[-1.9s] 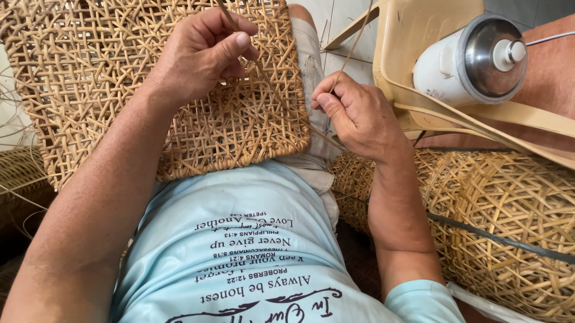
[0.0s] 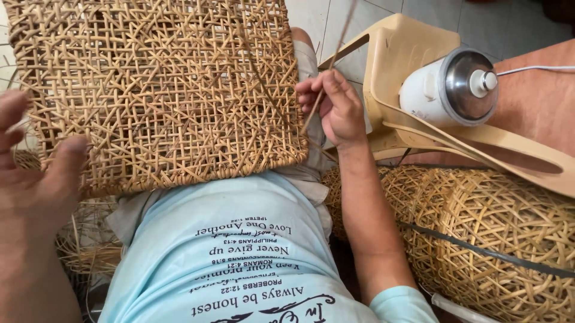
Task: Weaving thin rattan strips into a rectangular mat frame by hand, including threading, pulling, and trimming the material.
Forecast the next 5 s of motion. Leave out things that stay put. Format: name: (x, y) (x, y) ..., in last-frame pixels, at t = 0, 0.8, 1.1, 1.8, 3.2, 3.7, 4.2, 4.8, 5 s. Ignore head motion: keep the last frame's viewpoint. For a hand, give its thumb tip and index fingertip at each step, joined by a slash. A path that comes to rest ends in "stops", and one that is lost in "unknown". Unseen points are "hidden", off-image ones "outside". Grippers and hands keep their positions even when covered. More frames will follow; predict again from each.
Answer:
long thin rattan strip: (331, 68) (351, 97) (363, 102) (351, 108) (344, 112) (376, 114) (361, 115) (349, 105) (341, 96)
right hand: (327, 79)/(315, 89) (345, 111)/(329, 112) (353, 115)/(340, 114) (340, 121)/(329, 120) (342, 122)/(328, 125) (362, 128)/(352, 128) (347, 127)/(336, 127) (338, 119)/(329, 123) (330, 111)/(323, 116)

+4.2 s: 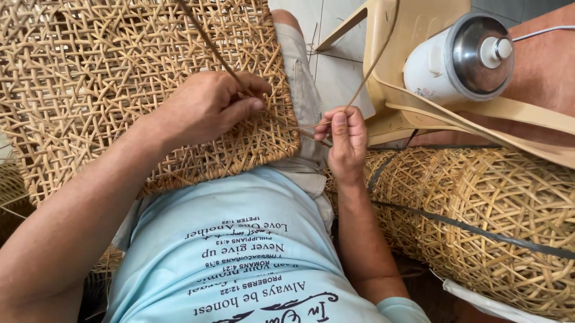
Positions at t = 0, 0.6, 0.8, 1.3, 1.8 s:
long thin rattan strip: (351, 101) (337, 92) (327, 82) (336, 81) (335, 85)
left hand: (257, 106)/(262, 96) (243, 80)/(249, 78) (241, 71)/(247, 69) (238, 70)/(242, 71) (235, 70)/(237, 73)
right hand: (337, 116)/(326, 116) (325, 109)/(317, 113) (316, 100)/(310, 105) (326, 96)/(318, 102) (325, 103)/(318, 108)

